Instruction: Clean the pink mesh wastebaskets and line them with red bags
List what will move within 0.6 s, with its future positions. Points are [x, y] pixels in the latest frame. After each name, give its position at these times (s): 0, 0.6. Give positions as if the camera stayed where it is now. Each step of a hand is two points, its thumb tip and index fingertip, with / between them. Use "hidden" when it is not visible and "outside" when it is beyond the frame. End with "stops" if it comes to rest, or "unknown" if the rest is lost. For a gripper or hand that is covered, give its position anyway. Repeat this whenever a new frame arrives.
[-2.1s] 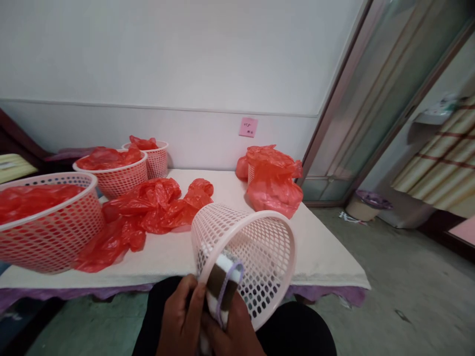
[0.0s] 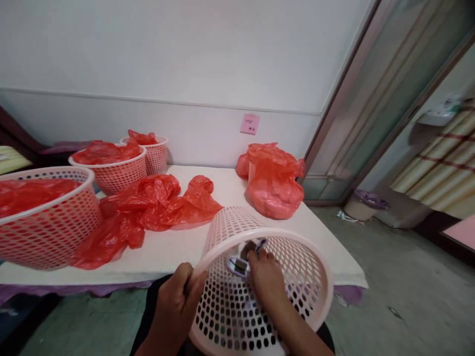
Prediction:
striped cleaning cloth: [243, 260] [225, 309]
left hand: [200, 274]/[189, 293] [196, 251]/[188, 266]
right hand: [258, 267]/[249, 258] [240, 335]/[233, 326]

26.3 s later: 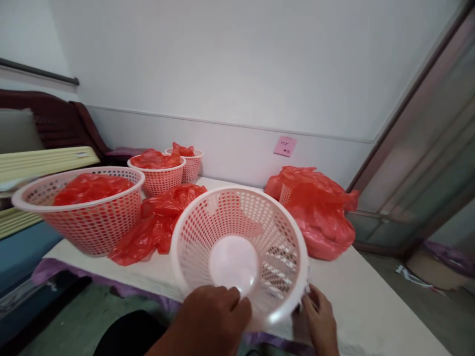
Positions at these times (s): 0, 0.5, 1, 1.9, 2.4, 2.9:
pink mesh wastebasket: [239, 254] [262, 255] [251, 246] [255, 237] [254, 234] [258, 236]
striped cleaning cloth: [298, 307] hidden hidden [275, 289] stops
left hand: [231, 317]/[239, 317] [272, 331]/[268, 314] [255, 308]/[263, 288] [203, 252]/[205, 252] [207, 235]/[209, 232] [207, 225]/[209, 224]

